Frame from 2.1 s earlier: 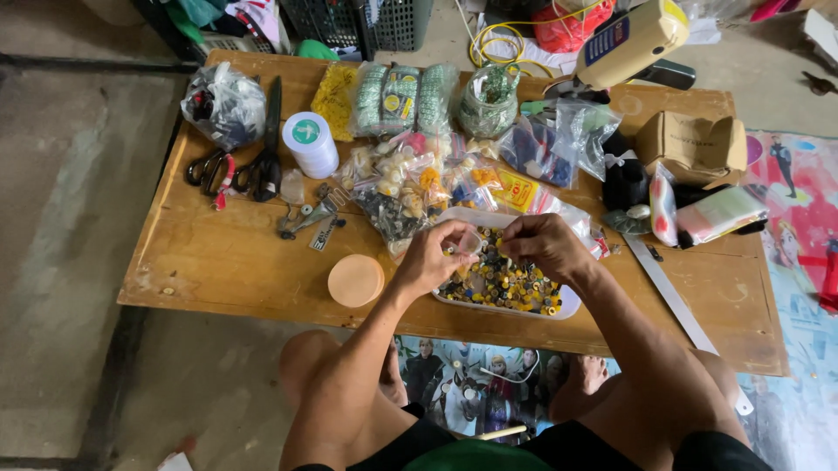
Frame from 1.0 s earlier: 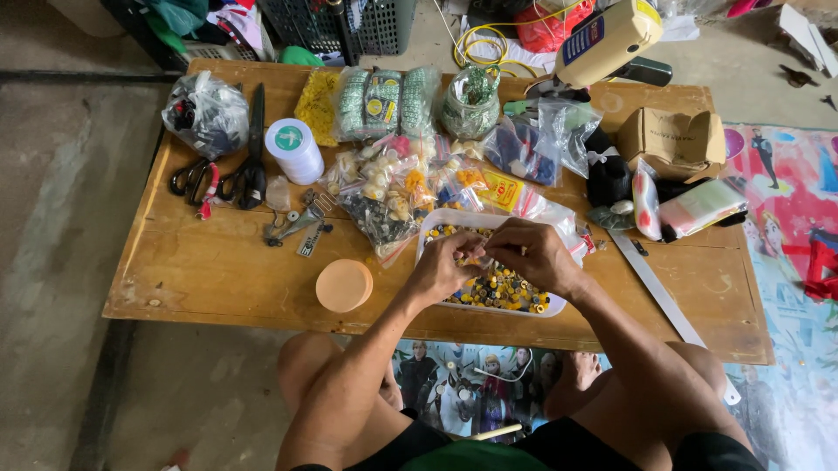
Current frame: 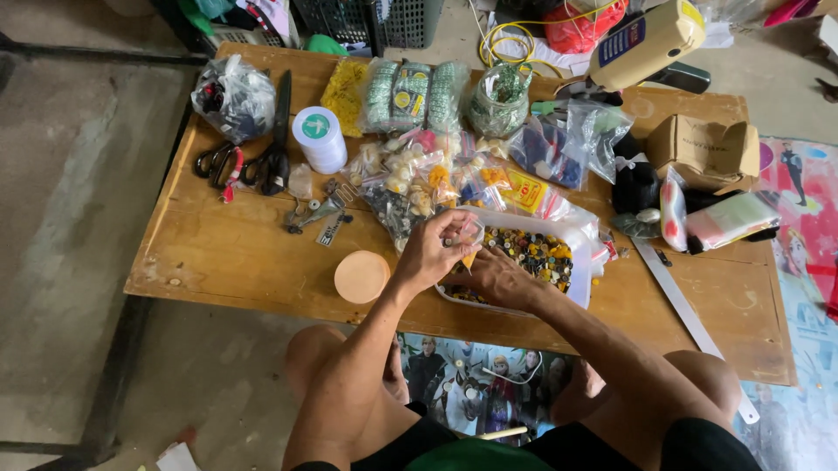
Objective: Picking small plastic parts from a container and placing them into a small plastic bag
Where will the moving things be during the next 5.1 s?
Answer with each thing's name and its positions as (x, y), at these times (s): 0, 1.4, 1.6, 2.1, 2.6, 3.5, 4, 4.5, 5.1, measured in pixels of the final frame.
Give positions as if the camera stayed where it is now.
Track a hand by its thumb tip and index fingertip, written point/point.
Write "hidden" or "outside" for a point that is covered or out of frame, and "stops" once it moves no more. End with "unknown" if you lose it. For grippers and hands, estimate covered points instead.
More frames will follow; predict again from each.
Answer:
small clear plastic bag: (467, 241) (464, 240) (465, 240) (465, 240) (465, 238) (464, 239) (477, 242) (489, 248) (458, 232)
left hand: (478, 249)/(473, 220) (477, 251)/(472, 220) (477, 250)/(473, 219) (476, 248)/(473, 218) (478, 250)/(474, 220) (476, 248)/(472, 219) (485, 258)/(482, 234) (505, 266)/(504, 243) (471, 244)/(466, 215)
right hand: (465, 279)/(448, 277) (481, 243)/(489, 259) (494, 227)/(496, 240) (473, 266)/(478, 275) (470, 280)/(472, 271) (465, 277)/(474, 278) (506, 252)/(509, 233) (506, 246)/(498, 239) (472, 267)/(468, 264)

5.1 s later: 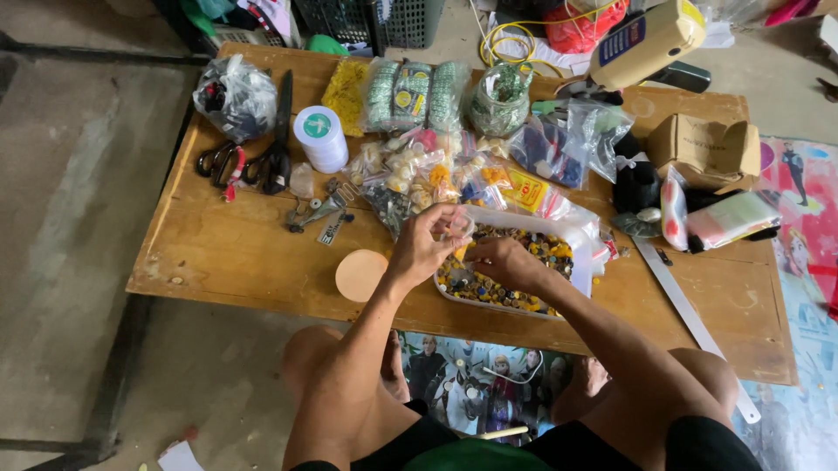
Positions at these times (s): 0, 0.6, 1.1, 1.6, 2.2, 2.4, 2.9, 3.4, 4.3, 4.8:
small clear plastic bag: (460, 230) (461, 232) (459, 234) (464, 236) (463, 235) (472, 240) (487, 250) (470, 237) (456, 228) (456, 228)
left hand: (472, 243)/(467, 214) (475, 243)/(470, 215) (474, 243)/(469, 215) (476, 246)/(471, 216) (475, 247)/(472, 221) (481, 251)/(479, 226) (499, 268)/(499, 246) (480, 249)/(477, 226) (467, 237)/(462, 213) (467, 236)/(461, 212)
right hand: (473, 266)/(469, 263) (468, 284)/(464, 285) (475, 257)/(479, 260) (462, 255)/(462, 257) (478, 262)/(475, 262) (502, 246)/(496, 242) (500, 247)/(491, 240) (516, 249)/(513, 245) (466, 249)/(466, 248) (456, 251)/(466, 249)

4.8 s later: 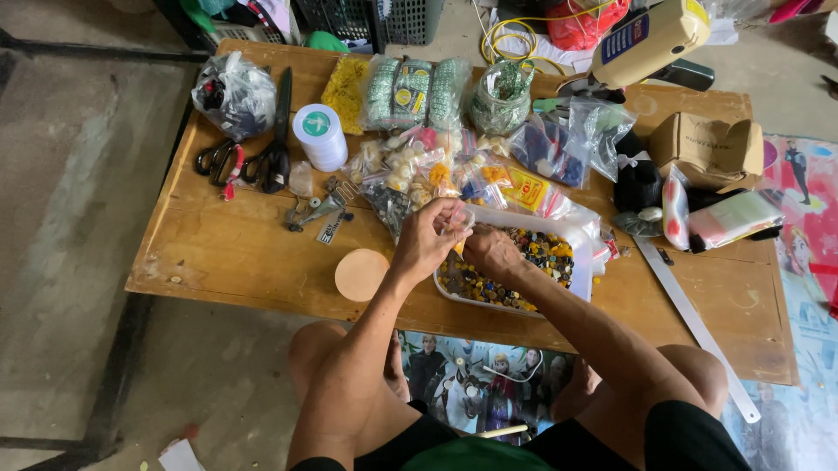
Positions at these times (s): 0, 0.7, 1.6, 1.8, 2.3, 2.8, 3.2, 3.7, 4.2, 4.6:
right hand: (458, 249)/(467, 247) (496, 223)/(497, 217) (474, 244)/(475, 246) (487, 261)/(487, 261) (472, 246)/(470, 244) (468, 260)/(472, 257) (472, 257)/(473, 258) (473, 244)/(480, 243) (468, 266)/(479, 264) (474, 261)/(479, 256)

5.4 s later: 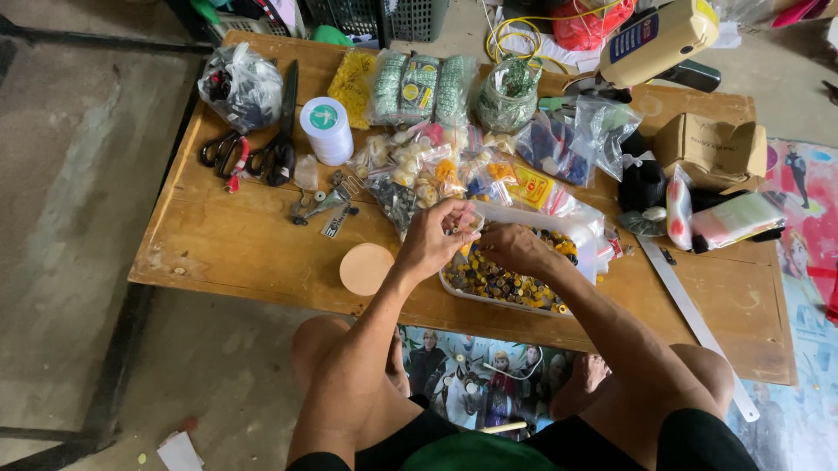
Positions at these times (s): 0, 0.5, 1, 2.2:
small clear plastic bag: (466, 226) (467, 228) (467, 229) (489, 241)
left hand: (475, 237)/(473, 211) (478, 239)/(476, 212) (478, 240)/(475, 212) (504, 253)/(501, 228)
right hand: (484, 256)/(483, 255) (471, 262)/(478, 263) (469, 267)/(477, 266) (502, 236)/(499, 226)

